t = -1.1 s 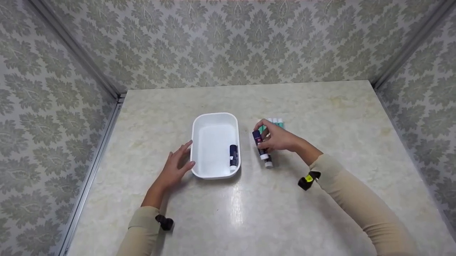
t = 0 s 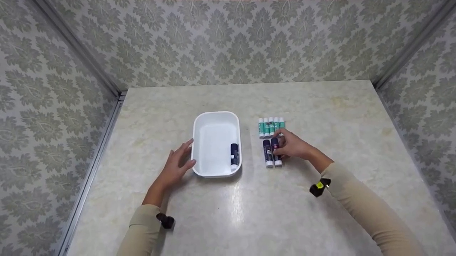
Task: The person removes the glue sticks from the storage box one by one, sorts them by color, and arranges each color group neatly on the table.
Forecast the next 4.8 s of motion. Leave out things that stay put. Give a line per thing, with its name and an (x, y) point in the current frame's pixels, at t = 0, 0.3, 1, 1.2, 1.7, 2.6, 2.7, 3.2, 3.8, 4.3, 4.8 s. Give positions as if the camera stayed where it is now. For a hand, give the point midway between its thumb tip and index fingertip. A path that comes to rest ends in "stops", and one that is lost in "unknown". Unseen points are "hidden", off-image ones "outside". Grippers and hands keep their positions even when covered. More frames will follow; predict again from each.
dark purple glue stick: (234, 156) (234, 156) (234, 156) (234, 156) (234, 156) (234, 156) (234, 156) (229, 160) (221, 157) (205, 162) (205, 161)
right hand: (269, 144) (268, 144) (268, 142) (265, 140) (244, 138) (214, 144) (212, 145) (208, 148) (205, 146) (200, 158) (198, 160)

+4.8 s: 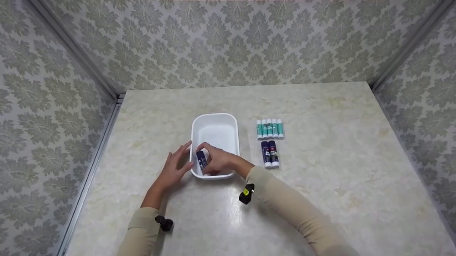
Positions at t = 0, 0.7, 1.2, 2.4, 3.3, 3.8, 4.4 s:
dark purple glue stick: (203, 163) (203, 162) (208, 155) (242, 141) (274, 143) (282, 149) (282, 153)
right hand: (197, 162) (197, 159) (202, 152) (235, 136) (266, 138) (274, 144) (274, 148)

